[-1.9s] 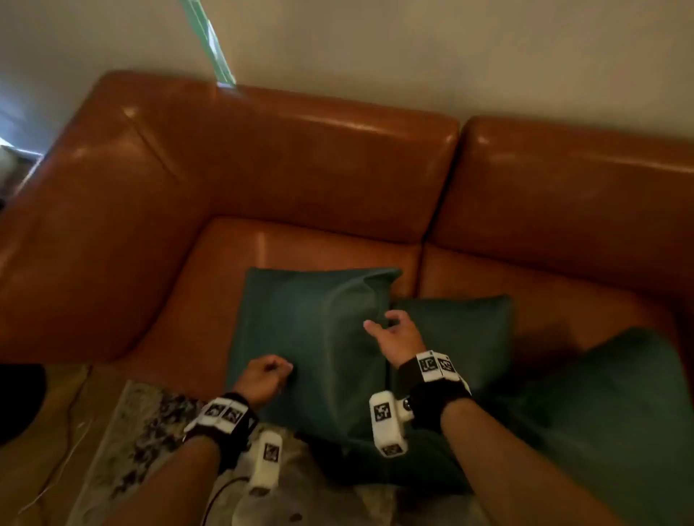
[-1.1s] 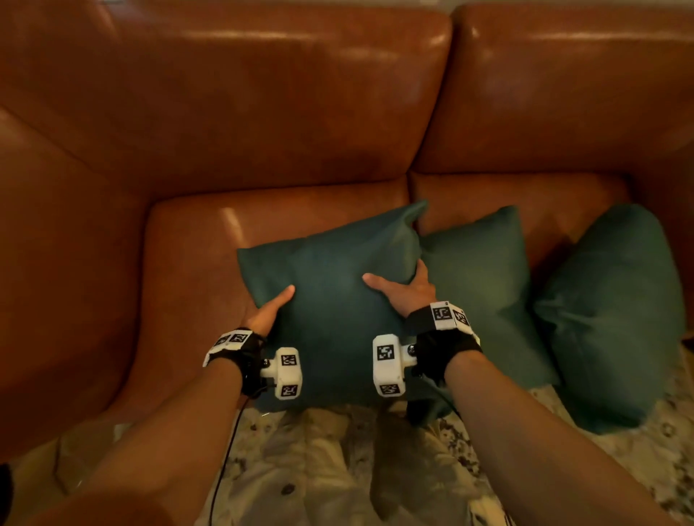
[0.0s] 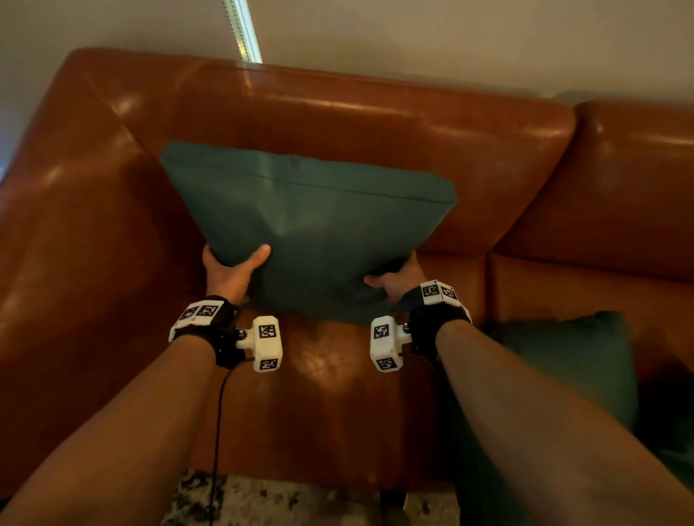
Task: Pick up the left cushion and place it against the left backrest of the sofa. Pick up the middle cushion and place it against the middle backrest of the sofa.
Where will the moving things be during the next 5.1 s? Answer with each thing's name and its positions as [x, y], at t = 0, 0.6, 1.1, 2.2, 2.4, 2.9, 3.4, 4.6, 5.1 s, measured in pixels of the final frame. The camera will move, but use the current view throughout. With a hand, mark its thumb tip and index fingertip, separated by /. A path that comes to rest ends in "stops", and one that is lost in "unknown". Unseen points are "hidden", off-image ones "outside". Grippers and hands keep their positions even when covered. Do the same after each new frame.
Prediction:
dark green cushion: [311, 231] [276, 234] [269, 238] stops
dark green cushion: [548, 385] [548, 385] [548, 385] [546, 399] [554, 325] [548, 265] [536, 249] [590, 228] [539, 250]
left hand: [264, 248]/[217, 239] [230, 248]/[188, 243] [338, 343]/[329, 338] [536, 386]/[483, 374] [548, 325]/[496, 297] [553, 278]/[484, 251] [512, 275]/[472, 247] [508, 254]/[490, 251] [493, 236]/[452, 221]
right hand: [363, 278]/[397, 247] [332, 270]/[359, 233] [430, 319]/[446, 295] [622, 364]/[615, 350] [650, 311]/[636, 296] [644, 286]/[630, 267] [630, 276]/[627, 257] [626, 222]/[629, 191] [668, 249]/[644, 250]

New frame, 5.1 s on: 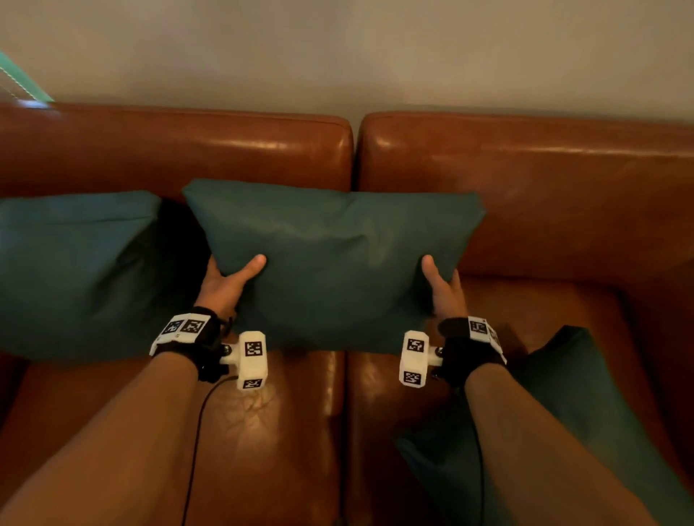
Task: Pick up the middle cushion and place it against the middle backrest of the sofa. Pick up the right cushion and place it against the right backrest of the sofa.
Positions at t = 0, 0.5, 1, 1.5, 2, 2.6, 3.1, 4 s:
dark green cushion: [553, 439] [553, 439] [553, 439] [553, 439] [541, 483] [545, 474] [598, 332] [570, 279]
left hand: [260, 258]/[233, 244] [276, 254]/[242, 247] [273, 307]/[233, 310] [428, 432]/[415, 421] [473, 524]/[444, 490] outside/[492, 502] [610, 393]/[541, 352] [592, 313]/[520, 283]
right hand: [416, 258]/[436, 257] [415, 254]/[441, 254] [428, 304]/[460, 294] [560, 432]/[564, 424] [625, 475]/[642, 463] [659, 484]/[633, 431] outside [655, 326]/[666, 298]

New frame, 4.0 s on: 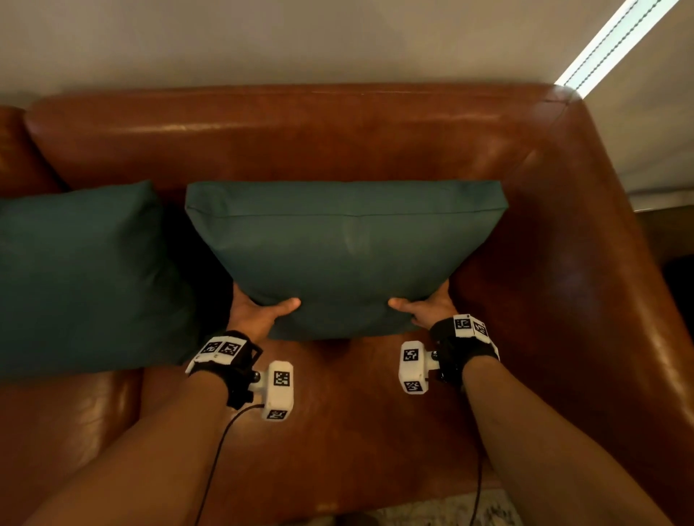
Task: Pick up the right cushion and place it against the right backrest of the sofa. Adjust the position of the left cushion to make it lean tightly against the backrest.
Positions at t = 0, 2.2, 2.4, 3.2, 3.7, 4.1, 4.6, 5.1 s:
dark green cushion: [347, 258] [328, 270] stops

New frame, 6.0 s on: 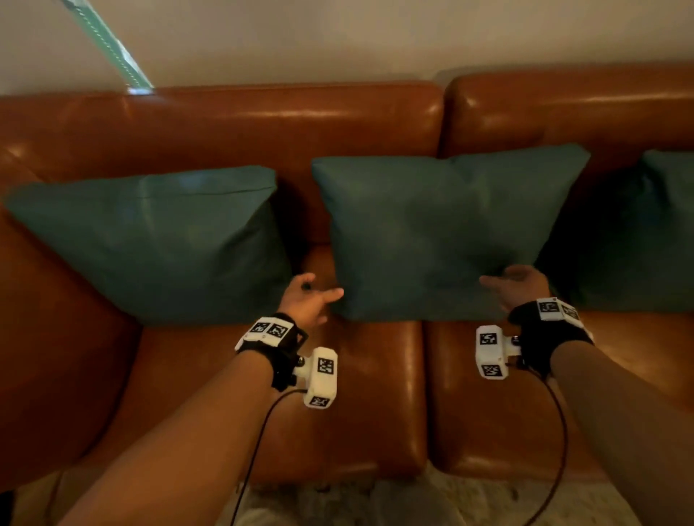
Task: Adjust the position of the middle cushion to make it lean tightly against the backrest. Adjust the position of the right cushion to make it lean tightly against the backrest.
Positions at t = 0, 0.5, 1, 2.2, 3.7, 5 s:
dark green cushion: [634, 233] [634, 233] [634, 233] [634, 233] [609, 240] [610, 234]
left hand: [342, 291]/[320, 275] [395, 264]/[351, 234] [407, 267]/[365, 234] [429, 358]/[427, 347] outside/[638, 240] outside/[634, 221]
right hand: [476, 279]/[501, 274] [494, 256]/[530, 234] [504, 261]/[532, 239] [535, 348]/[537, 343] outside outside

